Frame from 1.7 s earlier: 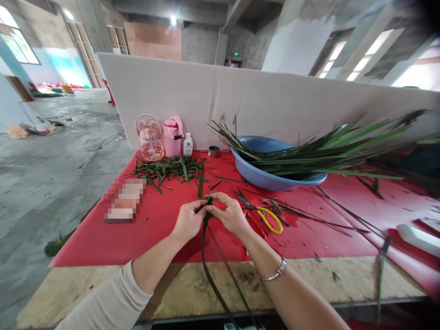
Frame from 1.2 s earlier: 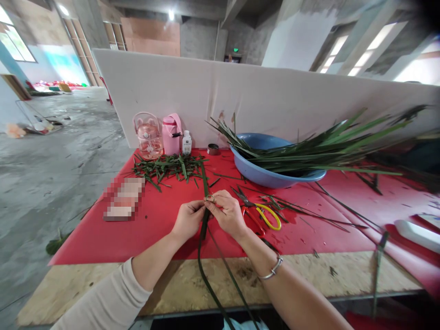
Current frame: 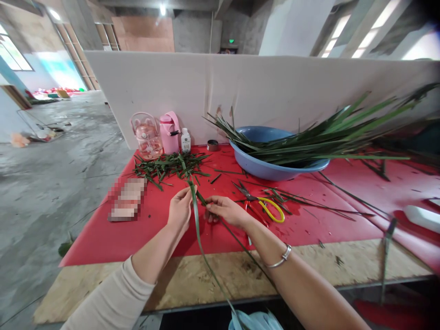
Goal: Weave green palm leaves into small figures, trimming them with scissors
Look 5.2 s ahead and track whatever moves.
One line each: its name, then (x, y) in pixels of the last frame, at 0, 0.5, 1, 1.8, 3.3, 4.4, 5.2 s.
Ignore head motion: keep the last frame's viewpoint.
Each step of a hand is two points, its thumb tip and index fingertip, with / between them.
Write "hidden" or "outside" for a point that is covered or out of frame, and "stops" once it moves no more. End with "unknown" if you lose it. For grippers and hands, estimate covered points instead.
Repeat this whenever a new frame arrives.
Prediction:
green palm leaf being woven: (193, 191) (187, 188) (201, 191) (224, 199) (202, 197) (208, 197) (210, 203)
left hand: (196, 189)/(196, 189) (190, 184)/(191, 186) (200, 189)/(203, 189) (227, 203)/(225, 206) (207, 196)/(208, 199) (211, 199)/(211, 202) (211, 206)/(211, 206)
right hand: (205, 206)/(203, 205) (207, 212)/(203, 204) (203, 203)/(204, 211) (230, 218)/(224, 222) (208, 200)/(202, 195) (208, 197)/(206, 196) (222, 187)/(212, 200)

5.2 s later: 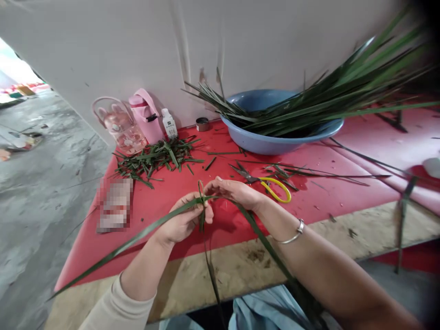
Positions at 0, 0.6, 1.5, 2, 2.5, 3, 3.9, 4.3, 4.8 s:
green palm leaf being woven: (203, 199) (196, 193) (205, 187) (204, 190) (204, 190) (189, 183) (194, 186) (196, 188) (200, 194)
left hand: (204, 204)/(204, 202) (197, 195)/(195, 198) (206, 196)/(207, 186) (207, 196)/(210, 196) (207, 197)/(206, 186) (193, 187)/(192, 180) (195, 189)/(193, 176) (196, 188)/(195, 177) (203, 198)/(197, 175)
right hand: (215, 178)/(205, 194) (228, 176)/(219, 167) (211, 182)/(207, 182) (205, 189)/(205, 185) (206, 187)/(214, 185) (206, 194)/(198, 176) (205, 196)/(198, 194) (206, 193)/(203, 182) (205, 189)/(204, 191)

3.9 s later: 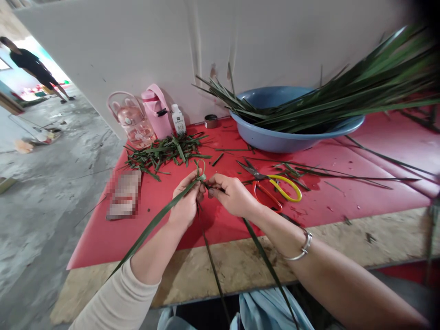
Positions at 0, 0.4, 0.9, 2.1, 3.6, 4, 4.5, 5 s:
green palm leaf being woven: (201, 180) (203, 181) (207, 187) (195, 176) (208, 180) stops
left hand: (202, 182)/(201, 170) (203, 181)/(202, 171) (210, 192)/(204, 169) (194, 176)/(194, 171) (209, 182)/(208, 177) (207, 182)/(206, 183) (206, 182)/(207, 181) (204, 183)/(207, 177)
right hand: (212, 189)/(205, 187) (213, 187)/(211, 176) (213, 182)/(211, 185) (211, 191)/(209, 191) (213, 183)/(207, 189) (213, 184)/(210, 190) (213, 185)/(208, 192) (206, 182)/(206, 192)

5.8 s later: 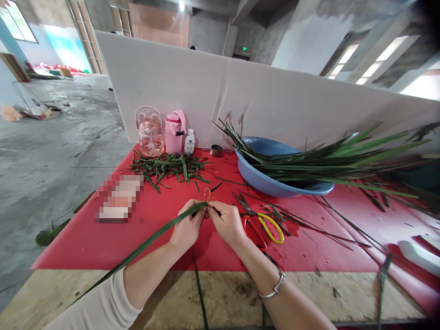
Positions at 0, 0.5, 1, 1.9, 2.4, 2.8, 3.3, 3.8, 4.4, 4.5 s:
green palm leaf being woven: (206, 204) (204, 202) (203, 201) (203, 208) (197, 197) (193, 196) (198, 196) (208, 205) (203, 204) (201, 203)
left hand: (206, 208)/(206, 210) (205, 203)/(204, 204) (207, 203)/(205, 202) (205, 210)/(208, 202) (199, 199)/(199, 198) (199, 198)/(197, 195) (203, 202)/(200, 195) (212, 209)/(214, 206) (201, 205)/(202, 196) (200, 205)/(202, 196)
right hand: (209, 207)/(204, 215) (209, 211)/(201, 213) (208, 210)/(202, 213) (206, 208)/(205, 215) (215, 210)/(214, 213) (208, 210)/(207, 215) (210, 189)/(208, 186) (205, 201)/(210, 207) (213, 195)/(205, 211) (204, 203)/(201, 215)

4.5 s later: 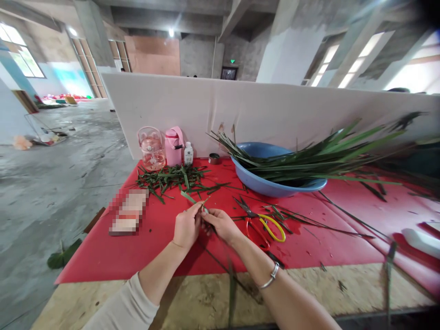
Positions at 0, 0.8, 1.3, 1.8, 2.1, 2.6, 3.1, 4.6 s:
green palm leaf being woven: (203, 210) (203, 205) (207, 208) (213, 213) (212, 215) (216, 216) (215, 220) (210, 213)
left hand: (202, 212)/(203, 203) (206, 211)/(205, 203) (206, 207)/(210, 210) (211, 215)/(217, 212) (212, 213)/(218, 215) (215, 214)/(214, 222) (216, 216)/(211, 226) (210, 214)/(211, 211)
right hand: (205, 209)/(204, 221) (203, 212)/(202, 215) (208, 214)/(208, 216) (215, 222)/(211, 223) (212, 225)/(210, 226) (226, 202)/(218, 215) (216, 219)/(216, 221) (214, 209)/(209, 211)

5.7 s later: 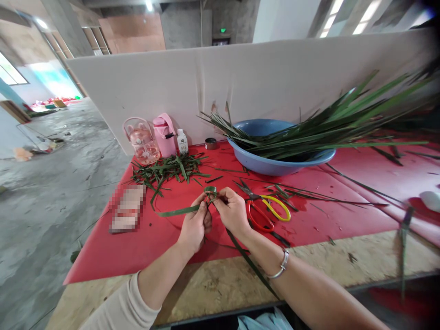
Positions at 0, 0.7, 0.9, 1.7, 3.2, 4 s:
green palm leaf being woven: (209, 198) (194, 194) (195, 195) (204, 201) (201, 195) (200, 199)
left hand: (206, 201)/(206, 194) (191, 190)/(194, 193) (190, 191)/(196, 189) (204, 199)/(201, 195) (201, 199)/(203, 200) (202, 197)/(199, 207)
right hand: (212, 196)/(216, 201) (206, 207)/(205, 194) (208, 216)/(210, 216) (209, 205)/(196, 204) (208, 201)/(203, 201) (211, 202)/(206, 191)

